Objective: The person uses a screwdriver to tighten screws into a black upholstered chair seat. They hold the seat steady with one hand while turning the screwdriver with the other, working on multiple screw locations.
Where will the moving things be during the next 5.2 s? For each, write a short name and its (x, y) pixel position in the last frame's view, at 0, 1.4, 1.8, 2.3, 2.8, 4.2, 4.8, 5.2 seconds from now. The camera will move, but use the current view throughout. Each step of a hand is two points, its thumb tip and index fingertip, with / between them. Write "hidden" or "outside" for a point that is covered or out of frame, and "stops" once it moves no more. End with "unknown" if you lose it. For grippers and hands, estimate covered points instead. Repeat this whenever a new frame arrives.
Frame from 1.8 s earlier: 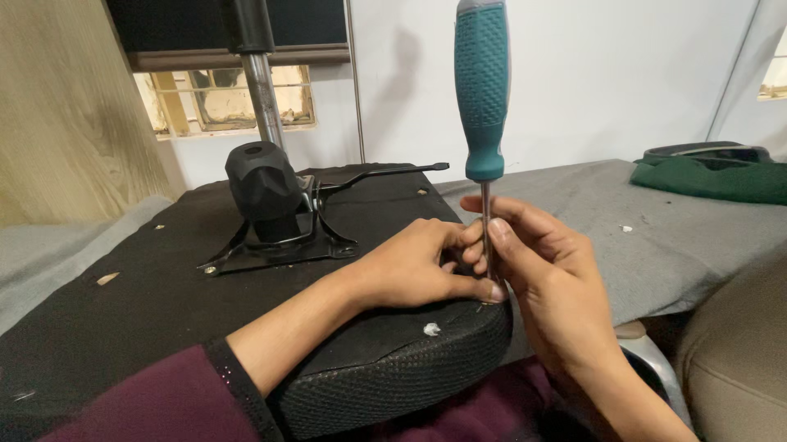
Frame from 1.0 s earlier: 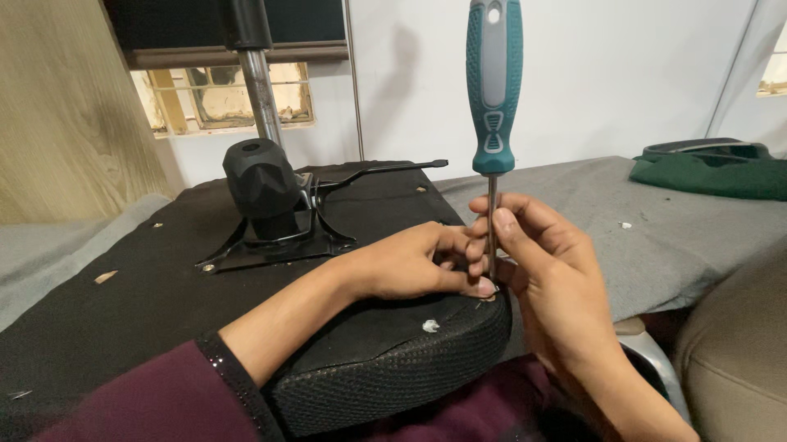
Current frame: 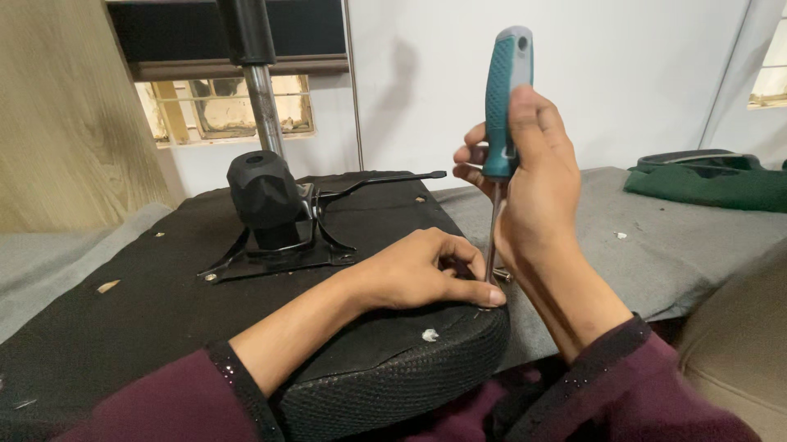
teal and grey screwdriver: (500, 160) (480, 170) (487, 167) (480, 168) (488, 163) (483, 164) stops
left hand: (494, 300)/(473, 299) (492, 299)/(508, 284) (498, 299)/(509, 284) (495, 307)/(511, 294) (489, 308)/(518, 285) (491, 310)/(515, 278) (489, 309)/(508, 286) (486, 307)/(499, 282)
right hand: (530, 100)/(501, 109) (487, 63)/(465, 63) (512, 36)/(475, 57) (485, 41)/(468, 36) (503, 26)/(483, 25) (502, 7)/(476, 42) (491, 28)/(459, 33) (492, 46)/(466, 34)

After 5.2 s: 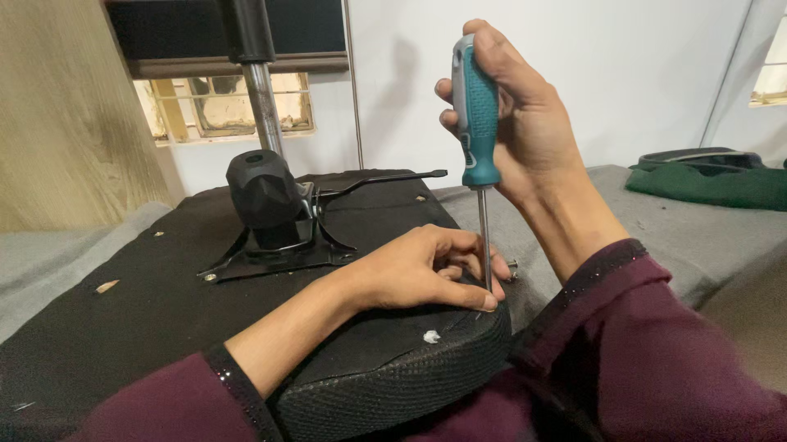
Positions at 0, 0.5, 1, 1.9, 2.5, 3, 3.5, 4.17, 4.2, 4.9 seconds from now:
teal and grey screwdriver: (480, 167) (463, 172) (451, 177) (475, 168) (472, 171) (478, 171) (480, 171) (490, 170) (490, 170) (476, 168)
left hand: (487, 306)/(500, 281) (488, 307)/(505, 282) (491, 306)/(504, 283) (488, 306)/(500, 290) (483, 250)/(497, 248) (493, 254)/(478, 257) (484, 249)/(492, 248) (490, 252)/(500, 246) (488, 250)/(505, 242) (492, 250)/(492, 245)
right hand: (494, 44)/(468, 33) (470, 39)/(443, 37) (429, 70)/(414, 48) (510, 21)/(450, 28) (491, 37)/(451, 64) (491, 50)/(466, 35) (504, 27)/(475, 39) (510, 17)/(473, 37) (512, 17)/(477, 39) (498, 26)/(449, 34)

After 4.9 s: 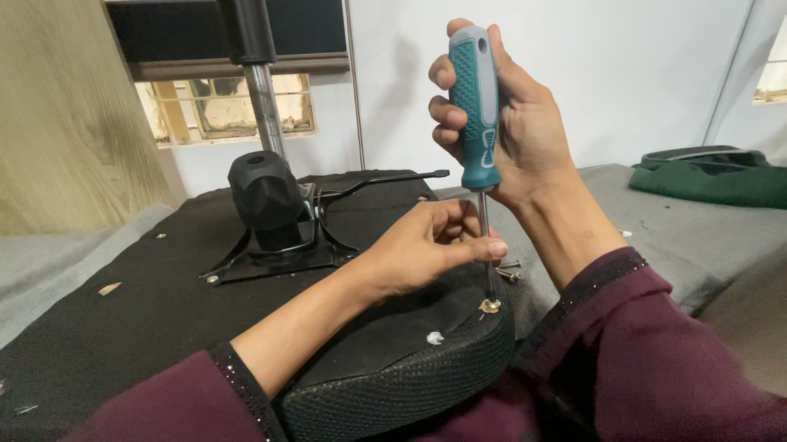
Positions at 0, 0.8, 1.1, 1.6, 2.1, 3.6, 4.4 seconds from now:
teal and grey screwdriver: (480, 167) (478, 168) (475, 169) (484, 170) (481, 167) (478, 162) (498, 160)
left hand: (497, 249)/(496, 244) (497, 256)/(495, 257) (499, 256)/(478, 261) (504, 261)/(477, 269) (505, 261)/(492, 267) (495, 301)/(498, 288) (494, 273)/(506, 283)
right hand: (502, 24)/(453, 33) (507, 41)/(443, 51) (497, 50)/(444, 77) (486, 106)/(456, 114) (512, 126)/(456, 141) (473, 172)/(471, 162) (478, 187)/(466, 151)

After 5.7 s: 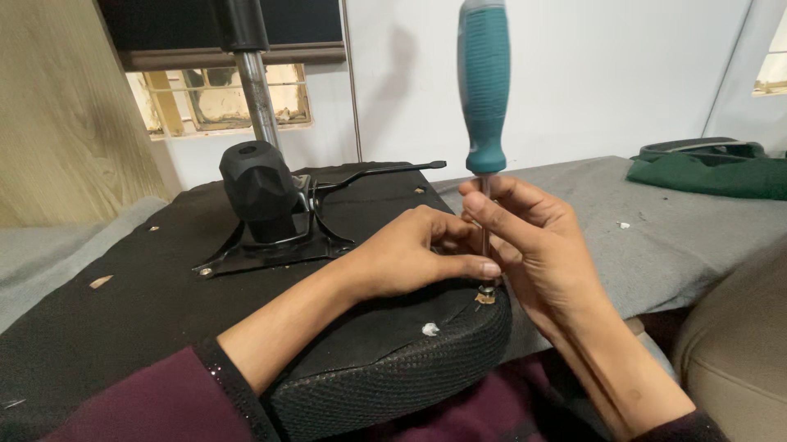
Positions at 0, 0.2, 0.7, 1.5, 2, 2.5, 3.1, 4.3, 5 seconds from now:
teal and grey screwdriver: (486, 147) (480, 149) (474, 150) (559, 160) (531, 192) (567, 209) (549, 216) (476, 116) (458, 122)
small metal screw: (487, 290) (488, 291) (481, 265) (470, 231) (476, 235) (507, 246) hidden hidden hidden
left hand: (491, 274)/(491, 268) (498, 276)/(477, 273) (484, 298)/(490, 281) (462, 234)/(484, 205) (466, 237)/(476, 206) (448, 208)/(453, 192) (442, 243)/(438, 218) (432, 225)/(445, 216) (442, 201)/(452, 197)
right hand: (483, 201)/(472, 191) (477, 197)/(470, 179) (491, 193)/(464, 190) (537, 182)/(537, 192) (489, 240)/(523, 227) (520, 250)/(559, 243) (532, 239)/(543, 257) (468, 137)/(449, 134) (450, 149)/(436, 147)

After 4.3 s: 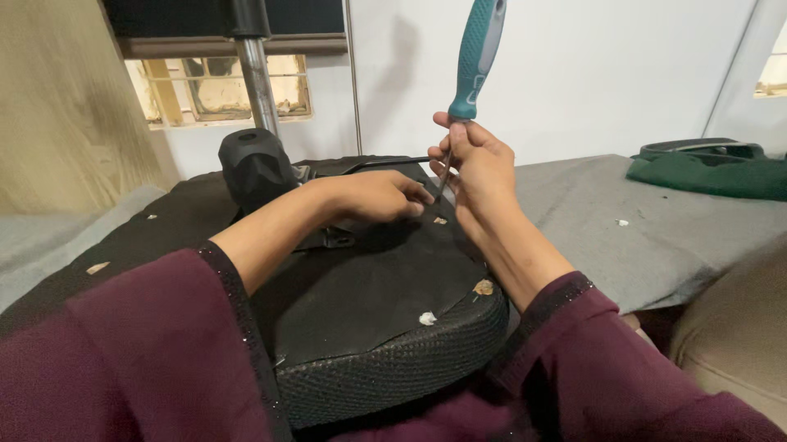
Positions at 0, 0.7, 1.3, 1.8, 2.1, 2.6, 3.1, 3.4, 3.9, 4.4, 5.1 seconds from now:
teal and grey screwdriver: (464, 106) (445, 112) (434, 111) stops
small metal screw: (440, 221) (440, 221) (426, 213) stops
left hand: (421, 213)/(432, 205) (430, 190)/(439, 186) (427, 186)/(435, 181) (423, 183)/(432, 183) (421, 180)/(430, 182) (423, 183)/(429, 181) (423, 186)/(429, 188) stops
right hand: (456, 127)/(437, 123) (438, 138)/(424, 136) (427, 137)/(414, 136) (426, 136)/(417, 133) (425, 134)/(418, 132) (426, 136)/(419, 132) (426, 139)/(417, 138) (420, 141)/(422, 145) (418, 142)/(430, 143) stops

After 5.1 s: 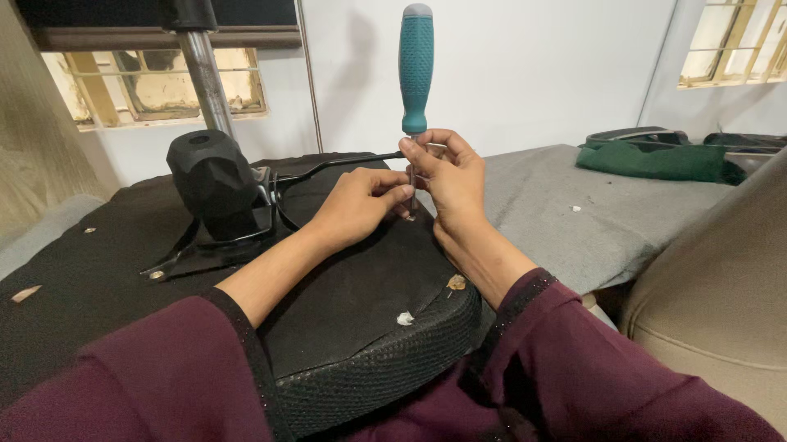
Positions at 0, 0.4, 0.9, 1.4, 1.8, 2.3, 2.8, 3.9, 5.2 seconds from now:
right hand: (404, 144)/(416, 142) (403, 143)/(415, 142) (401, 144)/(412, 143) (412, 142)/(398, 149) (405, 149)/(410, 144) (409, 151)/(401, 149) (411, 150)/(402, 155) (405, 149)/(407, 152) (410, 144)/(395, 151)

